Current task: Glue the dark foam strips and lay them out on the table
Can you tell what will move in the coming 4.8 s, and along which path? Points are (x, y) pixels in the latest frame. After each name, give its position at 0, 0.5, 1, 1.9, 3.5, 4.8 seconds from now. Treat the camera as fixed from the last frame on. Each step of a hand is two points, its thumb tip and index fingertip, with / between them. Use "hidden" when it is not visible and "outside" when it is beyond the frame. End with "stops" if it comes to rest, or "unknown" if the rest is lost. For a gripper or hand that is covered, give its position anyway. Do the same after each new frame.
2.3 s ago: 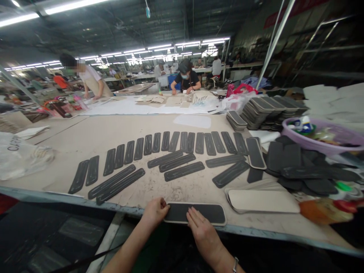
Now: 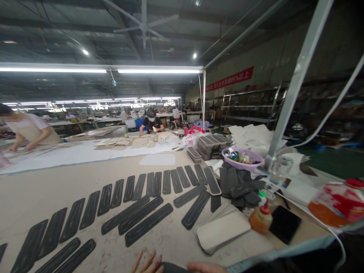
dark foam strip: (150, 224) (150, 224) (150, 224) (150, 224) (151, 222) (162, 263)
beige backing piece: (224, 230) (224, 230) (224, 230) (212, 232) (156, 263) (156, 263)

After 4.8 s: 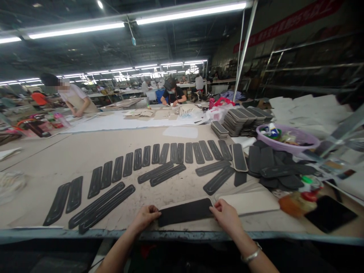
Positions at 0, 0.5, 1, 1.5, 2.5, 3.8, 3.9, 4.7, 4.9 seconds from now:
beige backing piece: (188, 221) (188, 221) (182, 209) (180, 210) (180, 210) (180, 209) (180, 209) (177, 209) (182, 207)
left hand: (162, 214)/(157, 216) (161, 212)/(160, 213) (161, 214)/(160, 208) (161, 211)/(162, 208) (160, 210)/(162, 207) (160, 225)/(165, 218) stops
right hand: (213, 207)/(215, 209) (212, 205)/(214, 207) (212, 206)/(215, 208) (211, 206)/(215, 210) (211, 208)/(214, 212) (212, 208)/(213, 213) (212, 208)/(213, 212) (206, 210)/(208, 201) (170, 238)/(171, 211)

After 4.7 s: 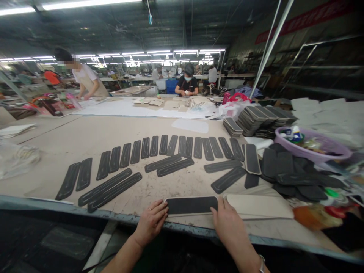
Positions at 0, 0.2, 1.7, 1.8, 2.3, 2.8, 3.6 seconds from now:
dark foam strip: (192, 206) (192, 205) (185, 203) (187, 203) (178, 216) (187, 228) (194, 246)
beige backing piece: (192, 206) (192, 206) (185, 204) (187, 204) (178, 216) (187, 228) (194, 246)
left hand: (165, 216)/(170, 209) (165, 216)/(170, 209) (165, 200)/(157, 194) (164, 198)/(156, 192) (160, 188)/(156, 184) (166, 186)/(170, 185) (191, 213)/(194, 213)
right hand: (213, 208)/(216, 199) (175, 230)/(177, 204) (203, 213)/(203, 200) (204, 214)/(204, 198) (198, 225)/(197, 222) (199, 236)/(199, 238) (203, 253)/(205, 263)

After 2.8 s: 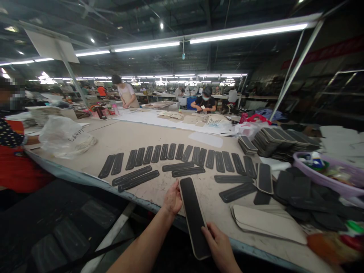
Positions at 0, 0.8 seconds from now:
dark foam strip: (194, 217) (198, 232)
beige backing piece: (194, 217) (198, 232)
left hand: (182, 179)/(185, 180) (199, 204)/(201, 206)
right hand: (203, 227)/(203, 231) (206, 237)/(206, 250)

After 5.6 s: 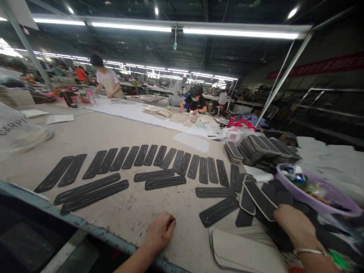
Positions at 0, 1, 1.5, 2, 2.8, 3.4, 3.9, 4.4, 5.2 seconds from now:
dark foam strip: (96, 196) (96, 196) (96, 196) (99, 196) (114, 205) (172, 241) (174, 238) (173, 241) (175, 244)
beige backing piece: (247, 253) (240, 249) hidden hidden (176, 242) (173, 246) stops
left hand: (173, 222)/(174, 224) (174, 221)/(174, 224) (156, 215)/(158, 209) (53, 226)/(64, 212) (77, 232)/(87, 225) (134, 236)/(136, 229) (144, 228)/(145, 225) (143, 234)/(145, 230) (141, 240)/(147, 232)
right hand: (282, 214)/(277, 214) (245, 261)/(234, 227) unknown

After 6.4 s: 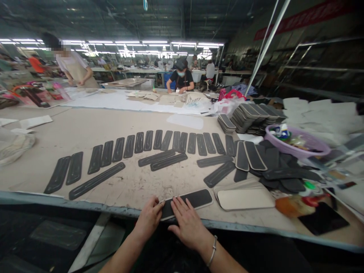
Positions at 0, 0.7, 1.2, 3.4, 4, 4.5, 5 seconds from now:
dark foam strip: (187, 203) (184, 203) (184, 204) (200, 230) (201, 234) (189, 208) (227, 179)
beige backing piece: (187, 204) (185, 204) (185, 205) (199, 228) (200, 233) (188, 207) (226, 179)
left hand: (160, 208)/(166, 203) (180, 214)/(180, 198) (174, 226)/(169, 203) unknown
right hand: (172, 224)/(172, 200) (195, 211)/(200, 192) (196, 209)/(201, 191) (207, 200)/(201, 197) (209, 202)/(203, 201) (203, 217)/(196, 196) (235, 181)/(231, 175)

